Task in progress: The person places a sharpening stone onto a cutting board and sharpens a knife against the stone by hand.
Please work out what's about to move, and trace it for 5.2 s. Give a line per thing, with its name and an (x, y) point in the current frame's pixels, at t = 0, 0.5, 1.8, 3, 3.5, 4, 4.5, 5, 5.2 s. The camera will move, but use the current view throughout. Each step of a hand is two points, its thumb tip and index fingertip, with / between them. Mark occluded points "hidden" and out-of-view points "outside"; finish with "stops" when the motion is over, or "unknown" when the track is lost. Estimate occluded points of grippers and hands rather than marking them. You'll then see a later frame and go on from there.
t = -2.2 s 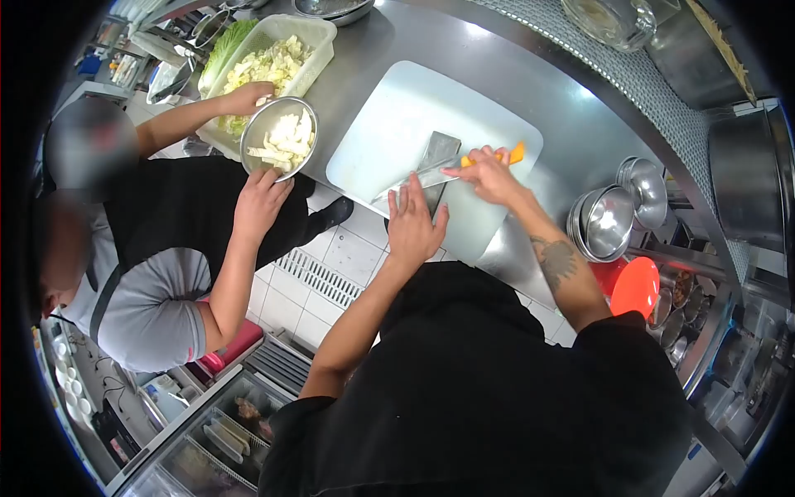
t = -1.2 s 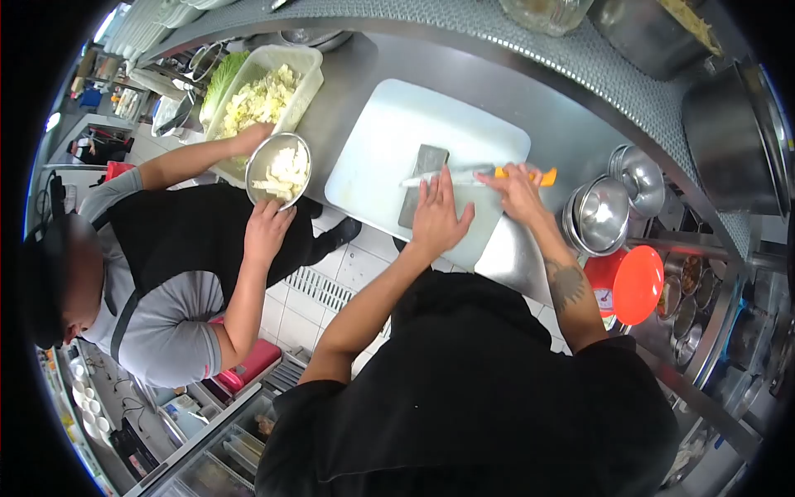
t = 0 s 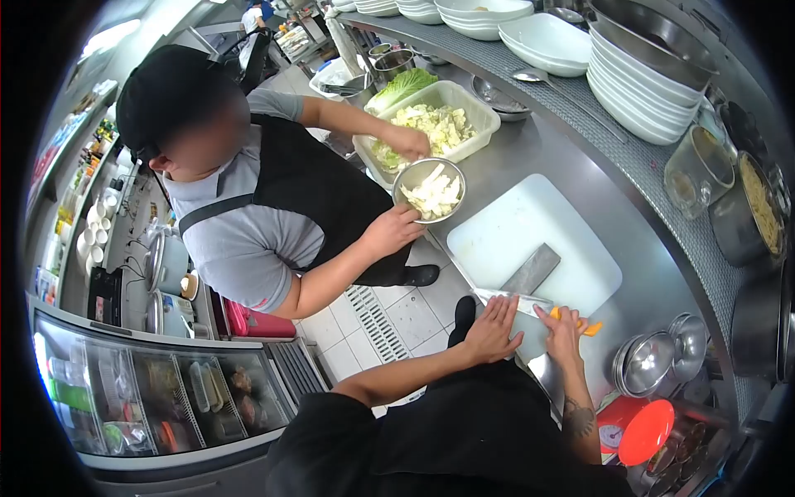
chef's knife with orange handle: (539, 307) (558, 309) (534, 305) (542, 282) (550, 272) (553, 265) (550, 265) (539, 292) (528, 331)
left hand: (524, 333)/(515, 294) (504, 282)/(501, 251) (528, 298)/(538, 269) (541, 270)/(549, 244) (549, 264)/(555, 237) (557, 257)/(557, 228) (552, 260)/(551, 231) (542, 284)/(543, 253) (523, 329)/(528, 294)
right hand: (557, 328)/(540, 308) (564, 321)/(565, 308) (532, 321)/(539, 304) (543, 294)/(545, 279) (551, 286)/(554, 272) (552, 277)/(557, 265) (550, 279)/(552, 266) (541, 303)/(544, 294) (530, 344)/(530, 331)

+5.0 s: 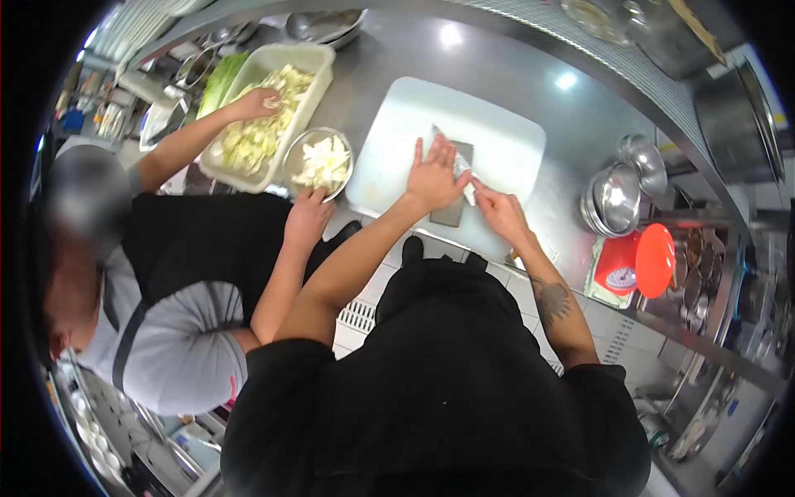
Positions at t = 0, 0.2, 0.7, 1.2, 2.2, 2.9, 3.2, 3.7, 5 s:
chef's knife with orange handle: (471, 190) (485, 233) (490, 249) (486, 243) (484, 236) (479, 220) (480, 237) (479, 227) (466, 159)
left hand: (469, 181)/(451, 149) (480, 235)/(462, 199) (484, 255)/(472, 218) (477, 252)/(467, 217) (478, 245)/(471, 213) (473, 225)/(466, 196) (471, 238)/(465, 211) (473, 232)/(465, 203) (466, 159)/(455, 131)
right hand: (480, 199)/(477, 188) (496, 245)/(487, 232) (501, 264)/(491, 245) (500, 258)/(492, 240) (501, 249)/(495, 232) (492, 233)/(487, 218) (494, 247)/(489, 232) (492, 238)/(486, 222) (477, 174)/(472, 158)

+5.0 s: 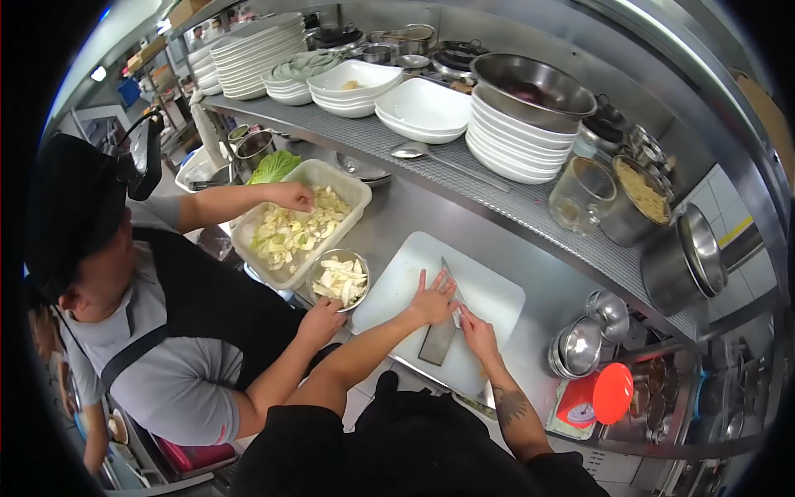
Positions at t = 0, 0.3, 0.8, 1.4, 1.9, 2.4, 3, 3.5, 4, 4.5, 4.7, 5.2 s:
chef's knife with orange handle: (457, 311) (453, 350) (452, 352) (450, 352) (454, 355) (451, 337) (451, 349) (450, 333) (452, 322) (454, 315) (451, 353) (451, 353)
left hand: (458, 310)/(452, 286) (452, 346)/(446, 322) (451, 346)/(445, 321) (449, 349)/(445, 322) (446, 352)/(444, 326) (452, 336)/(447, 310) (451, 346)/(445, 321) (452, 332)/(446, 307) (453, 318)/(445, 297) (450, 317)/(446, 293) (450, 351)/(445, 323) (447, 352)/(444, 324)
right hand: (464, 324)/(463, 310) (459, 358)/(458, 345) (455, 356)/(454, 343) (456, 361)/(455, 349) (458, 363)/(455, 351) (459, 346)/(457, 338) (457, 356)/(455, 346) (456, 341)/(455, 329) (455, 330)/(456, 319) (459, 329)/(456, 319) (457, 360)/(454, 349) (456, 360)/(454, 350)

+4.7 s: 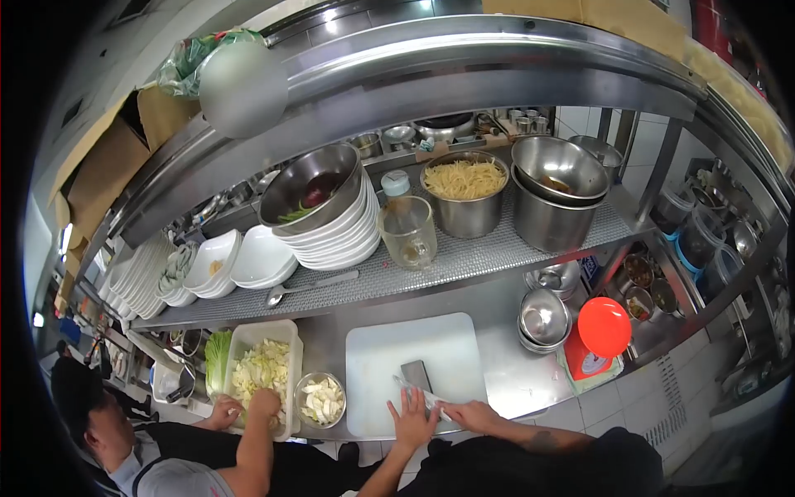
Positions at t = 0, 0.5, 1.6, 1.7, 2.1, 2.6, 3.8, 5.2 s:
chef's knife with orange handle: (437, 405) (437, 405) (435, 404) (428, 390) (435, 403) (434, 397) (460, 410) (455, 408)
left hand: (435, 404)/(416, 385) (434, 406)/(416, 387) (435, 404)/(418, 385) (429, 393)/(411, 375) (435, 401)/(416, 383) (431, 397)/(416, 381) (460, 415)/(441, 398) (454, 410)/(436, 392)
right hand: (444, 408)/(438, 400) (443, 409)/(438, 401) (442, 404)/(436, 394) (437, 396)/(430, 386) (443, 405)/(437, 395) (442, 401)/(434, 391) (471, 413)/(462, 405) (465, 413)/(457, 404)

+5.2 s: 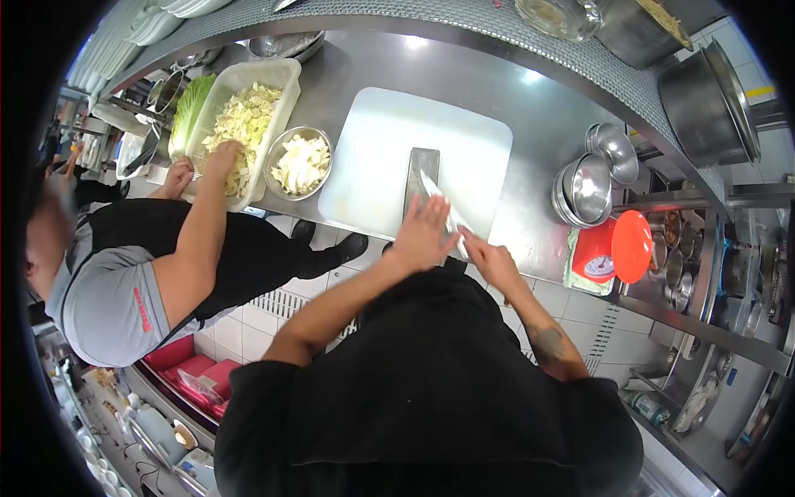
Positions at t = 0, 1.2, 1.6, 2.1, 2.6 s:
chef's knife with orange handle: (457, 229) (431, 163) (440, 165) (438, 170) (446, 191)
left hand: (456, 230)/(443, 199) (432, 161)/(417, 137) (431, 170)/(421, 146) (432, 169)/(430, 145) (436, 182)/(429, 169)
right hand: (467, 240)/(461, 225) (440, 176)/(439, 150) (444, 174)/(470, 163) (437, 174)/(447, 193) (440, 199)/(455, 221)

